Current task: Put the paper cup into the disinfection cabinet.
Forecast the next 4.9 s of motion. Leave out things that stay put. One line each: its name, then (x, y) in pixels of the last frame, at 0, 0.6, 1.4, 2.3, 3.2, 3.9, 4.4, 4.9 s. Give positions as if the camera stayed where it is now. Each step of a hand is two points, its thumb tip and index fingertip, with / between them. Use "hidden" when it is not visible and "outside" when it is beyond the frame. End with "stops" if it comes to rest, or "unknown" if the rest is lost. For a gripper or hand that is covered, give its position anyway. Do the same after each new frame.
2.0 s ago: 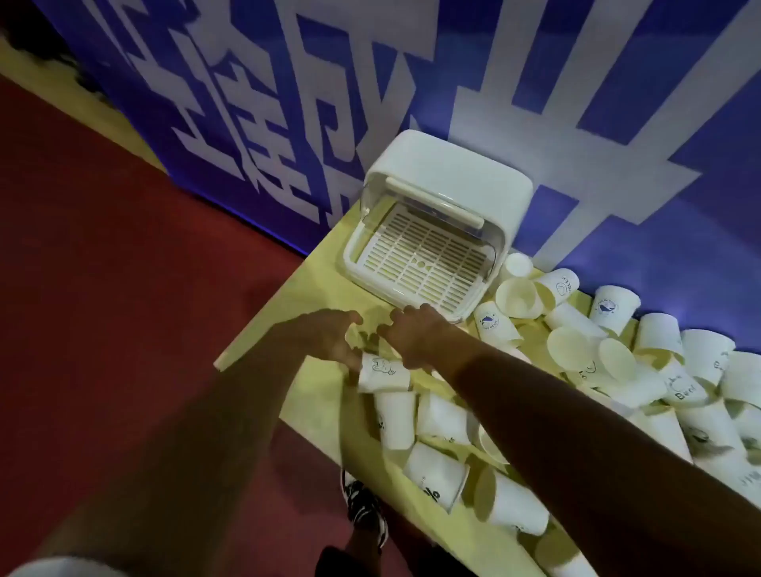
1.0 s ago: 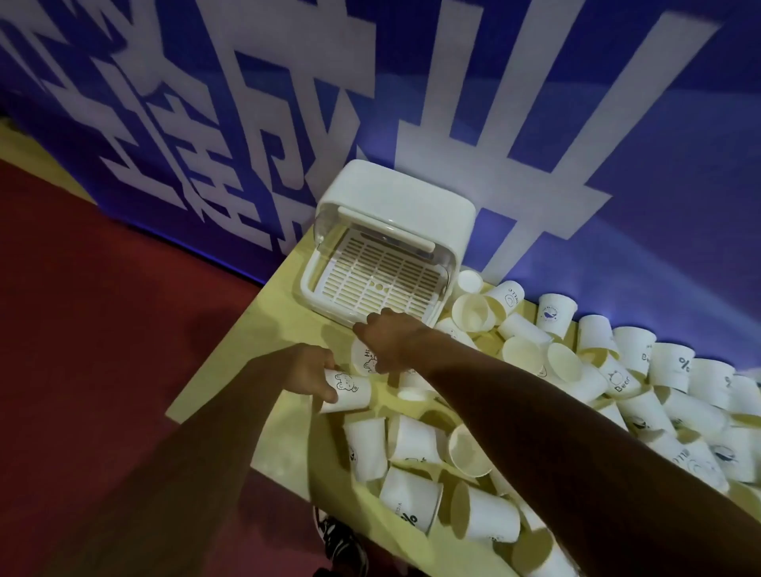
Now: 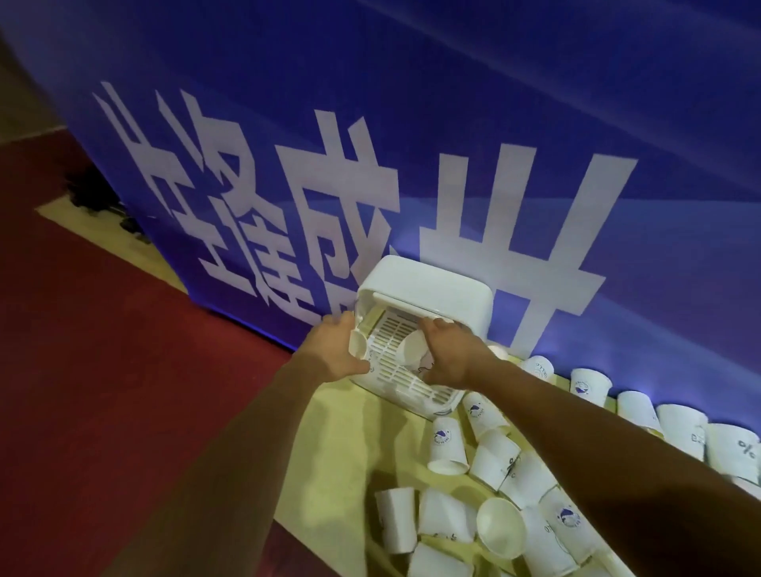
white paper cup with cartoon drawing: (414, 352) (396, 353) (401, 355) (361, 328) (365, 347) stops
left hand: (370, 365)/(350, 327) (372, 353)/(352, 324) (376, 366)/(367, 326) (367, 347)/(360, 314) (369, 361)/(359, 325) (505, 434)/(497, 401) (548, 455)/(548, 410) (558, 457)/(556, 408)
right hand: (419, 374)/(419, 324) (395, 366)/(400, 330) (401, 370)/(408, 334) (388, 357)/(392, 328) (425, 390)/(427, 363) (584, 447)/(591, 415) (606, 465)/(623, 430) (586, 456)/(602, 416)

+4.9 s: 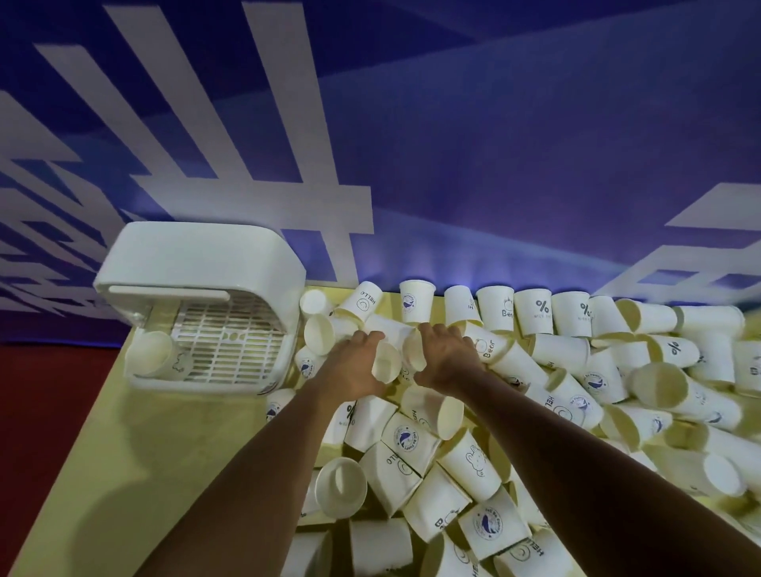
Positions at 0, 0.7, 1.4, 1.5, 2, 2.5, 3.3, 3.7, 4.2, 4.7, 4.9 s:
white paper cup: (384, 362) (323, 347) (119, 346) (118, 342) (143, 348) hidden hidden hidden hidden hidden hidden
white paper cup: (415, 349) (374, 338) (207, 357) (205, 361) (207, 359) (168, 350) (133, 337) (144, 351) (152, 356) stops
left hand: (388, 389)/(383, 337) (326, 379)/(312, 322) (119, 375)/(86, 333) (116, 368)/(83, 329) (132, 362)/(104, 319) (149, 389)/(156, 339) (126, 366)/(103, 327) (129, 371)/(110, 324) (206, 380)/(201, 345) (423, 415)/(411, 376) (473, 422)/(461, 378)
right hand: (414, 375)/(423, 328) (368, 370)/(381, 314) (192, 392)/(204, 336) (188, 388)/(200, 334) (188, 382)/(192, 326) (156, 383)/(151, 324) (197, 376)/(185, 338) (202, 378)/(190, 337) (275, 389)/(266, 348) (493, 421)/(483, 374) (547, 422)/(540, 378)

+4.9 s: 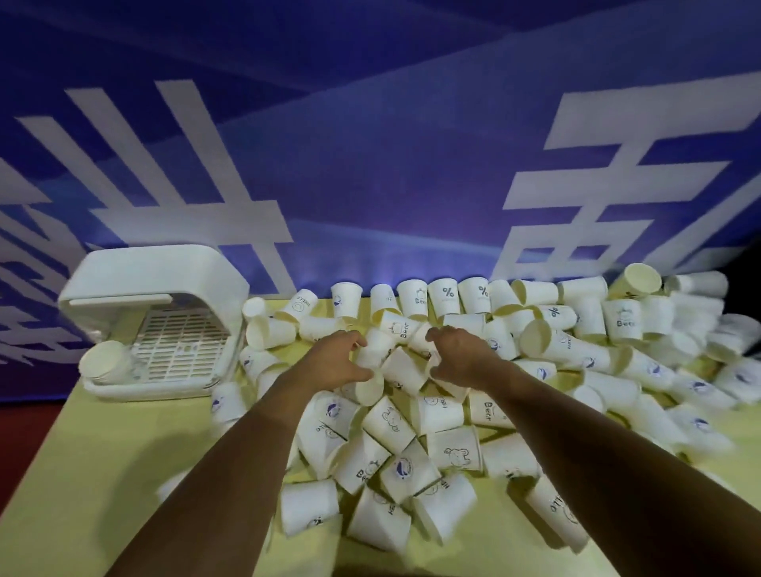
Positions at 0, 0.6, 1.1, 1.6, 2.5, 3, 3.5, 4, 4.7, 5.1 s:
white paper cup with blue logo: (376, 349) (410, 378) (417, 371) (331, 331) (123, 360) (89, 349) (101, 342) (99, 358) hidden hidden
white HELLO smiley paper cup: (404, 370) (440, 364) (442, 341) (366, 334) (162, 357) (138, 360) (138, 366) (118, 352) (81, 346) (92, 342)
left hand: (373, 376)/(367, 345) (402, 379)/(413, 356) (409, 375)/(420, 346) (331, 347)/(328, 303) (104, 371)/(78, 346) (74, 368)/(51, 345) (91, 362)/(71, 334) (90, 376)/(86, 350) (77, 369)/(56, 338) (90, 361)/(67, 338)
right hand: (435, 369)/(431, 338) (443, 378)/(450, 348) (443, 355)/(459, 331) (360, 344)/(382, 317) (141, 363)/(179, 329) (120, 374)/(149, 331) (129, 380)/(147, 336) (100, 364)/(126, 325) (83, 385)/(113, 340) (145, 378)/(149, 345)

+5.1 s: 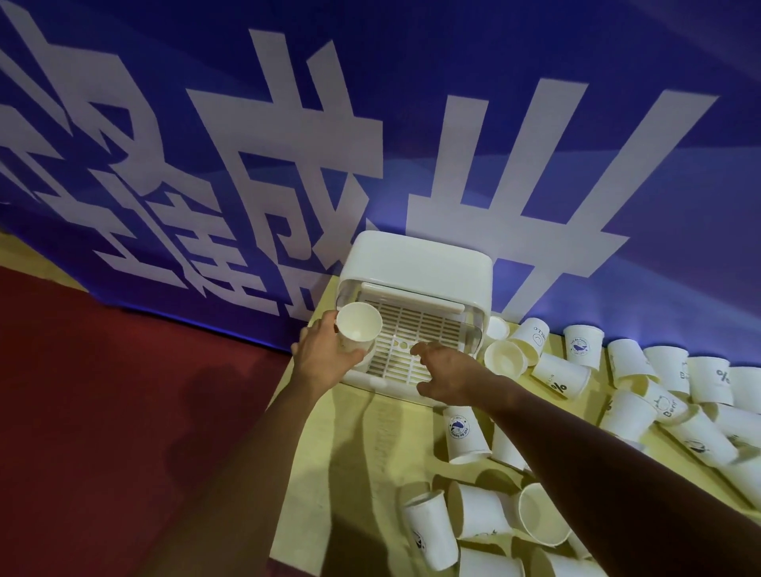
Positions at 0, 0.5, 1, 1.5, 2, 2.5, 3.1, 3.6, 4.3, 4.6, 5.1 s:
white HELLO smiley paper cup: (358, 325) (356, 334) (354, 343) stops
left hand: (365, 349)/(338, 315) (395, 358)/(377, 331) (509, 402)/(492, 376) (710, 466)/(679, 427) outside outside outside outside outside outside outside
right hand: (417, 383)/(412, 345) (452, 399)/(447, 361) (566, 430)/(572, 395) outside/(759, 453) outside outside outside outside outside outside outside

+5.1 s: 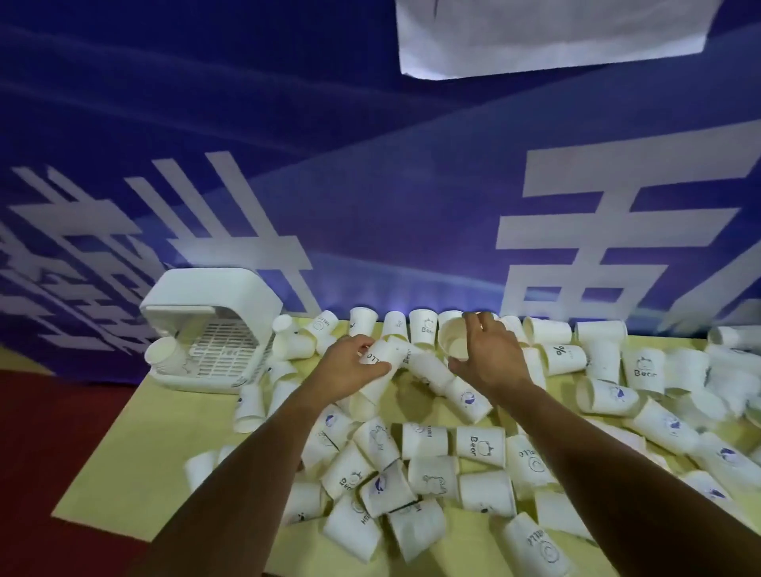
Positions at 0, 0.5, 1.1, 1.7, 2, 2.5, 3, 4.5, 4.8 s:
white HELLO smiley paper cup: (383, 360) (238, 366) (131, 391) (103, 371) (111, 375) (130, 340) (130, 328) (155, 353) (155, 353)
white paper cup: (454, 338) (324, 353) (192, 352) (140, 345) (147, 351) hidden hidden hidden hidden
left hand: (389, 365)/(378, 344) (240, 368)/(238, 355) (134, 382)/(123, 372) (103, 365)/(98, 361) (107, 366)/(108, 366) (110, 334)/(125, 339) (127, 339)/(128, 331) (237, 374)/(242, 373) (301, 376)/(304, 372)
right hand: (450, 357)/(466, 320) (305, 373)/(325, 334) (185, 371)/(187, 333) (129, 357)/(131, 324) (137, 365)/(139, 332) (95, 369)/(140, 332) (114, 346)/(138, 314) (280, 389)/(291, 356) (339, 393)/(350, 358)

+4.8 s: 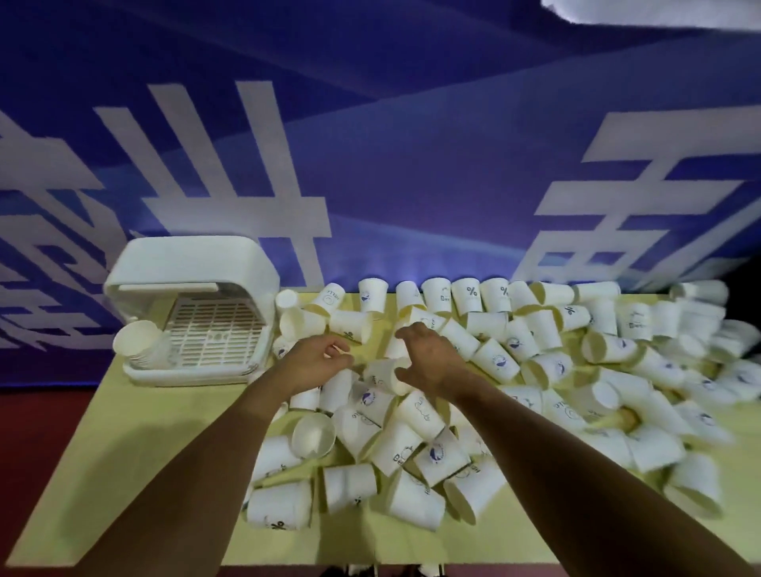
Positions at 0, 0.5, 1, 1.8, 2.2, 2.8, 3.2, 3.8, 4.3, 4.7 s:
white paper cup with Beer print: (635, 320) (635, 320) (635, 320) (638, 317) (632, 316) (655, 295) (570, 312) (385, 320) (217, 327) (90, 334)
white paper cup with percent sign: (666, 318) (666, 318) (666, 318) (662, 314) (656, 312) (686, 294) (606, 305) (428, 308) (286, 312) (151, 322)
left hand: (352, 355)/(351, 350) (476, 333)/(468, 320) (632, 328)/(612, 318) (650, 324)/(622, 296) (649, 319)/(616, 293) (670, 300)/(634, 270) (588, 317)/(543, 290) (396, 320)/(367, 299) (228, 333)/(198, 314) (101, 342)/(77, 324)
right hand: (398, 369)/(399, 331) (528, 358)/(535, 324) (660, 339)/(661, 316) (662, 311)/(677, 304) (652, 307)/(671, 301) (682, 290)/(703, 277) (601, 308)/(620, 284) (421, 320)/(440, 293) (280, 328)/(297, 293) (142, 339)/(163, 296)

